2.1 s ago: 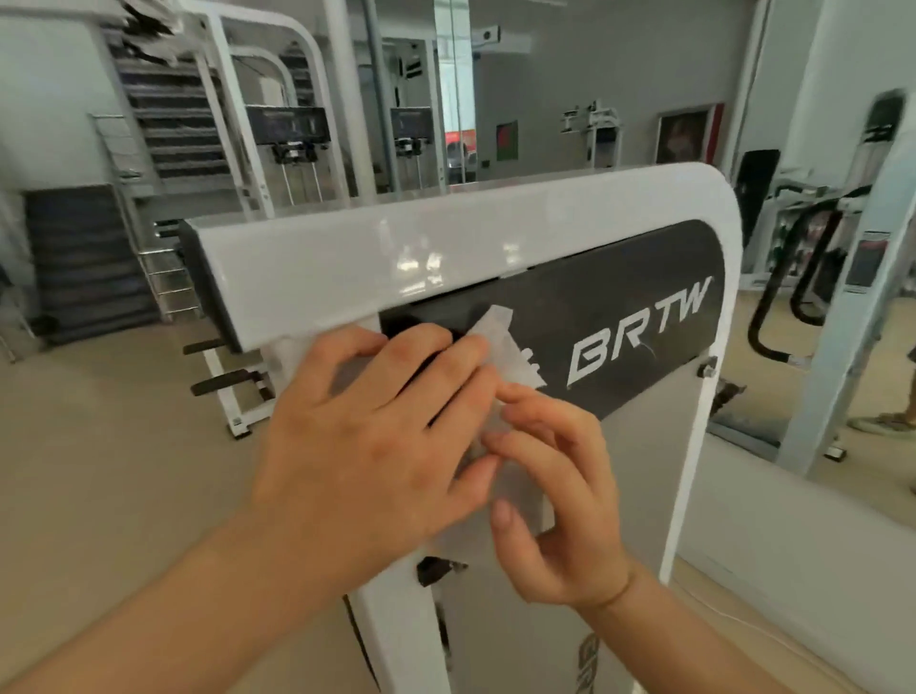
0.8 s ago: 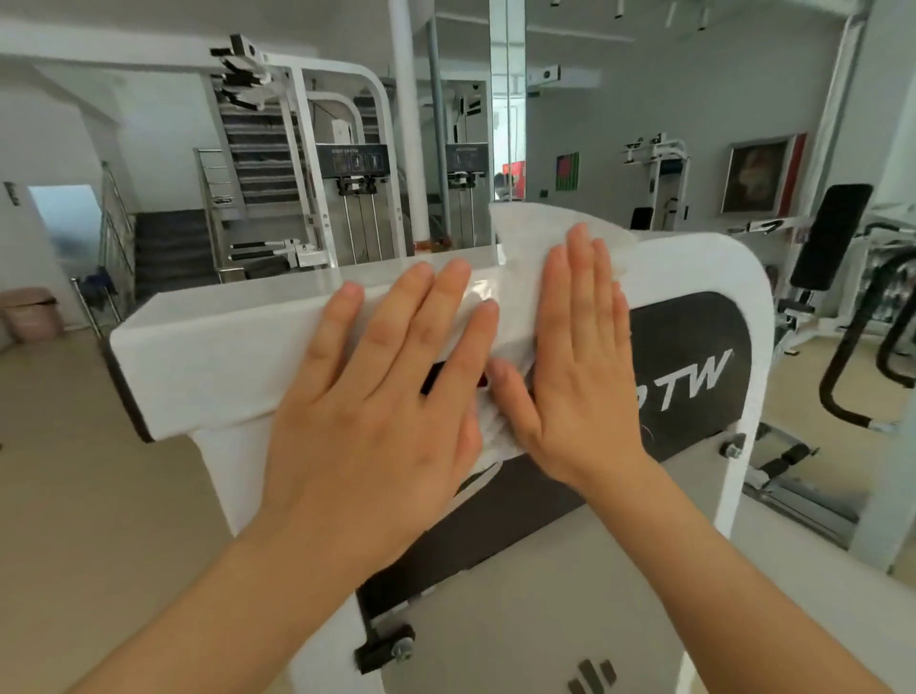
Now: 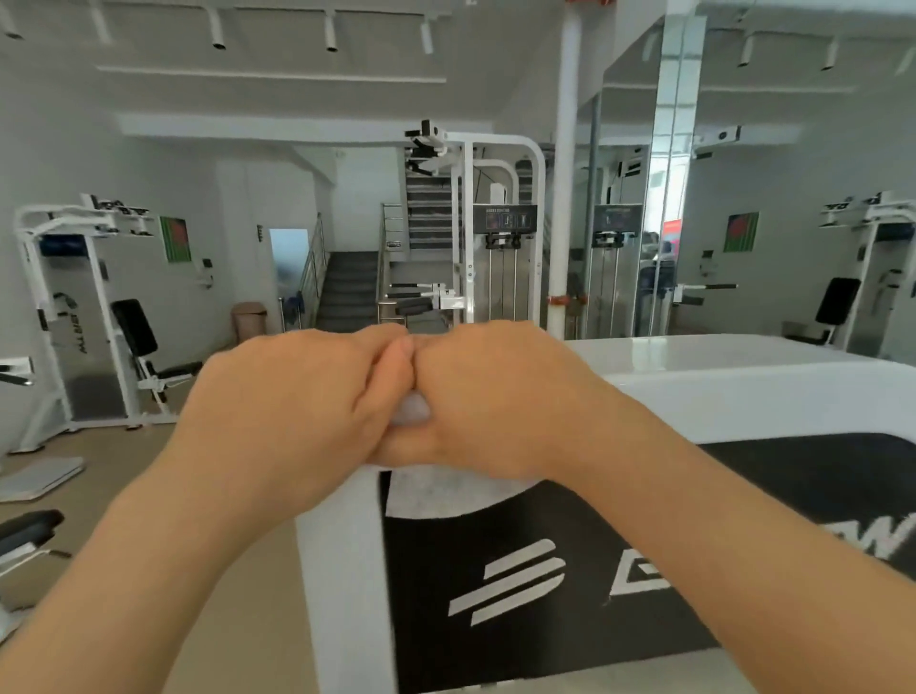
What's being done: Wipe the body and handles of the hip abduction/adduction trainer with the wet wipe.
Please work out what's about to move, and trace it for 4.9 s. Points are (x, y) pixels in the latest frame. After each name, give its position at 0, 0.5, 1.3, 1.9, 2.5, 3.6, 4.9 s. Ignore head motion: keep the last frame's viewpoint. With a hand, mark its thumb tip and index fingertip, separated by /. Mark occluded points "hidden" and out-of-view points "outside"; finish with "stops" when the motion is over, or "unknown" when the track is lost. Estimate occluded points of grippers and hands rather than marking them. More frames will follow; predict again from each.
white wet wipe: (437, 451) (426, 408) (661, 452) outside (854, 690) outside outside
left hand: (415, 332)/(424, 330) (369, 346)/(358, 404) (642, 449)/(638, 355) (866, 505)/(906, 435) (850, 671)/(888, 620) outside outside
right hand: (352, 427)/(418, 408) (426, 371)/(450, 381) (631, 450)/(690, 364) outside (799, 686)/(864, 670) outside outside

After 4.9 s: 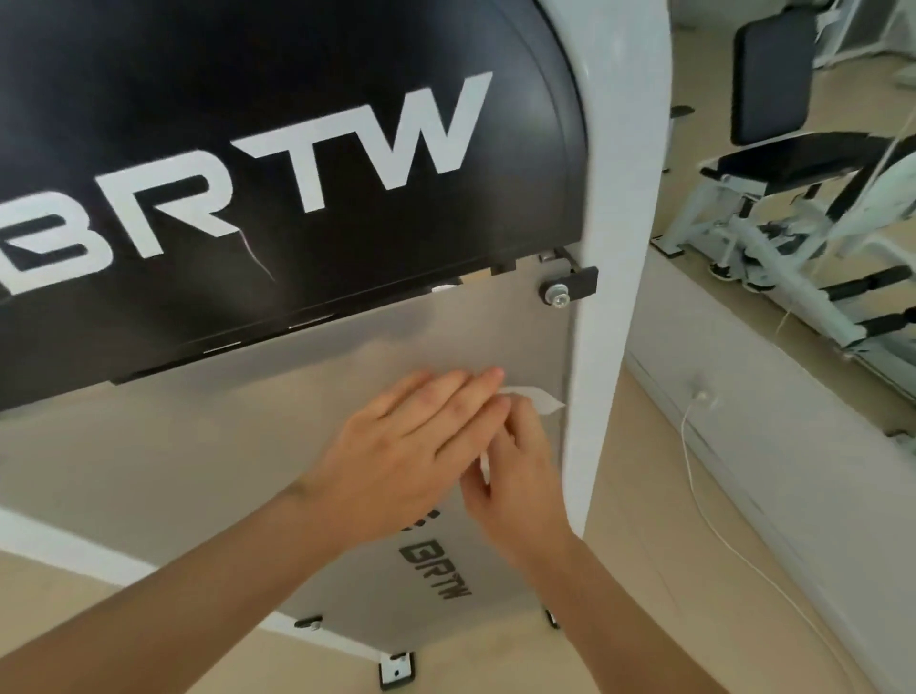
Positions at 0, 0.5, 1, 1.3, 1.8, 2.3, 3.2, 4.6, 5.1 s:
white wet wipe: (515, 408) (439, 379) (452, 400) (472, 404) (494, 493) (548, 472) (522, 564) (570, 540) (542, 593)
left hand: (460, 430)/(497, 386) (371, 419)/(388, 374) (419, 456)/(430, 408) (448, 452)/(446, 408) (475, 510)/(461, 493) (578, 467)/(549, 447) (509, 572)/(541, 553) (570, 548)/(567, 527) (528, 601)/(557, 603)
right hand: (470, 437)/(466, 408) (420, 417)/(403, 396) (455, 434)/(438, 412) (481, 442)/(455, 411) (512, 503)/(496, 488) (588, 491)/(595, 467) (574, 521)/(577, 497) (586, 573)/(592, 551) (563, 596)/(576, 578)

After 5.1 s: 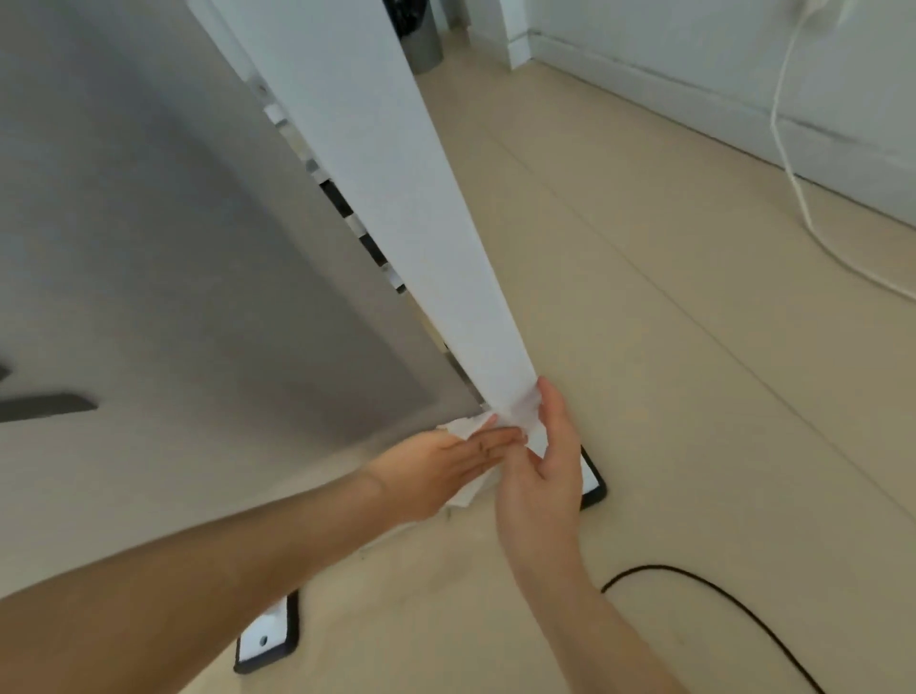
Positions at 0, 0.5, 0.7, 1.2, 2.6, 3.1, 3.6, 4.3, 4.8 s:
white wet wipe: (484, 446) (519, 355) (462, 216) hidden hidden hidden hidden hidden hidden
left hand: (459, 471)/(519, 460) (509, 389)/(563, 334) (453, 219)/(462, 166) unknown
right hand: (514, 429)/(537, 374) (537, 469)/(555, 401) (502, 390)/(528, 291) unknown

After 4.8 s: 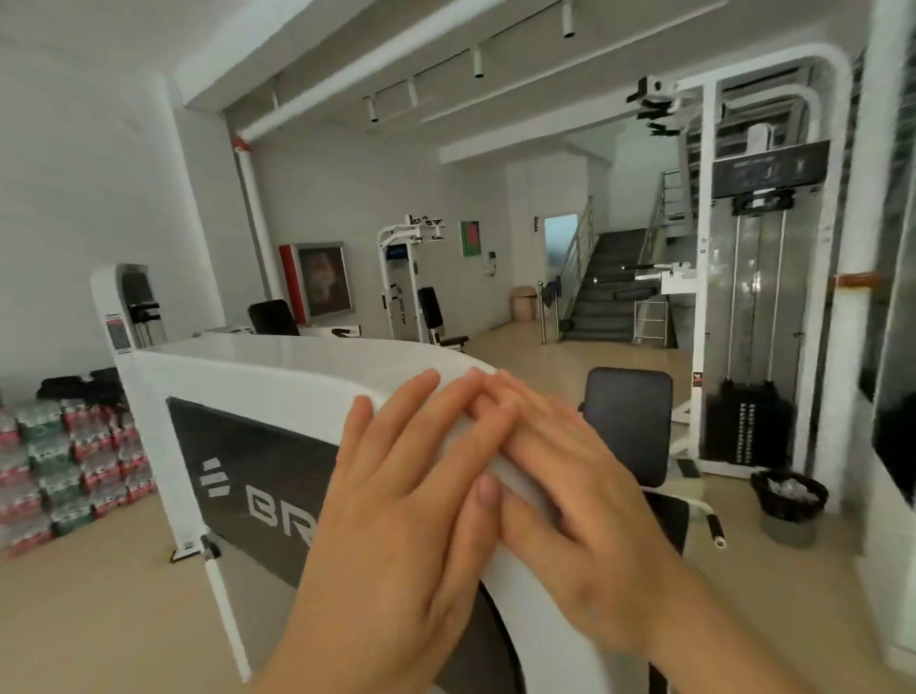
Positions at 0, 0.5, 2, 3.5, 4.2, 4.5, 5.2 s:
white wet wipe: (448, 457) (603, 491) (605, 502) (664, 550) (732, 612) (770, 665) outside
left hand: (489, 466)/(516, 399) (606, 608)/(608, 558) (682, 582)/(655, 541) (700, 581)/(690, 586) (737, 618)/(722, 616) outside/(760, 664) (670, 689)/outside
right hand: (471, 476)/(447, 384) (607, 539)/(611, 453) (624, 520)/(599, 527) (673, 557)/(643, 539) (746, 599)/(736, 612) (771, 634)/(750, 660) outside

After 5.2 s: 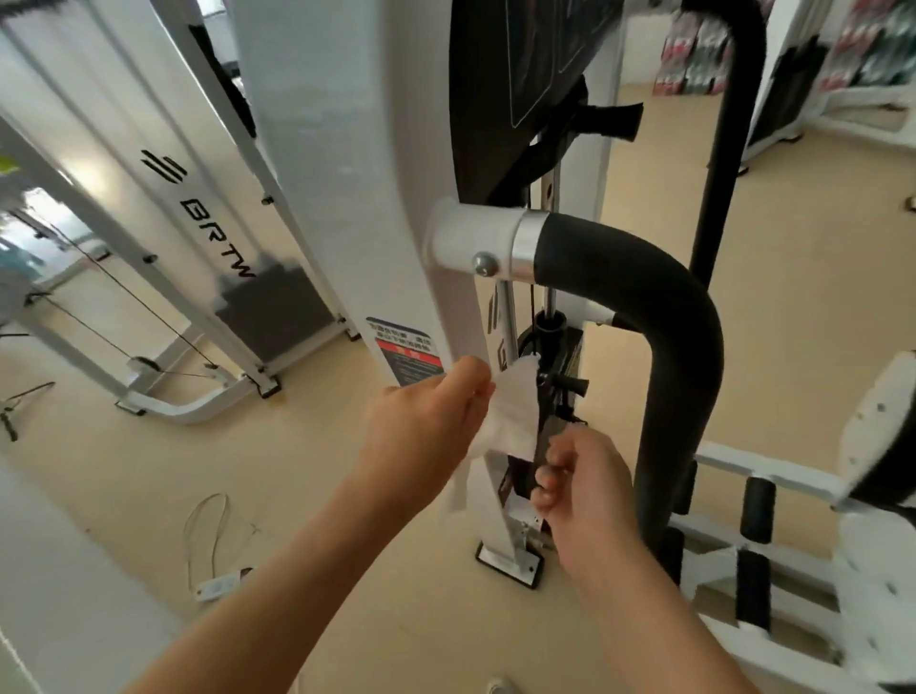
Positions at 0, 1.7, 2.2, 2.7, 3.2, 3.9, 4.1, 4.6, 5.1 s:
white wet wipe: (504, 422) hidden hidden (534, 495) (506, 534) (491, 516) (483, 502) (492, 520) (522, 533)
left hand: (494, 384)/(476, 388) (459, 473)/(484, 455) unknown

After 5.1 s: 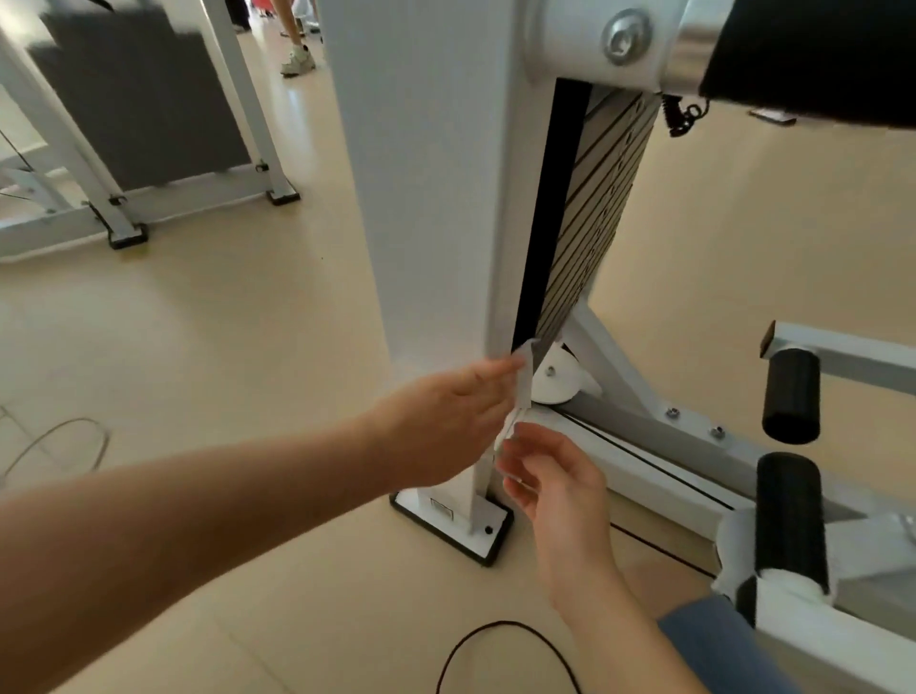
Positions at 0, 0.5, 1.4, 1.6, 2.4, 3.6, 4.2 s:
white wet wipe: (508, 389) (507, 427) (505, 439) (495, 447) (488, 461) hidden (501, 452)
left hand: (476, 416)/(494, 373) (457, 460)/(485, 429) (461, 492)/(493, 449) (466, 503)/(499, 465) (471, 508)/(506, 471) (495, 475)/(487, 456) (490, 439)/(472, 424)
right hand: (525, 456)/(510, 430) (494, 482)/(486, 445) (495, 478)/(497, 453) (501, 482)/(504, 460) (512, 504)/(509, 484) (501, 479)/(497, 455) (508, 437)/(512, 421)

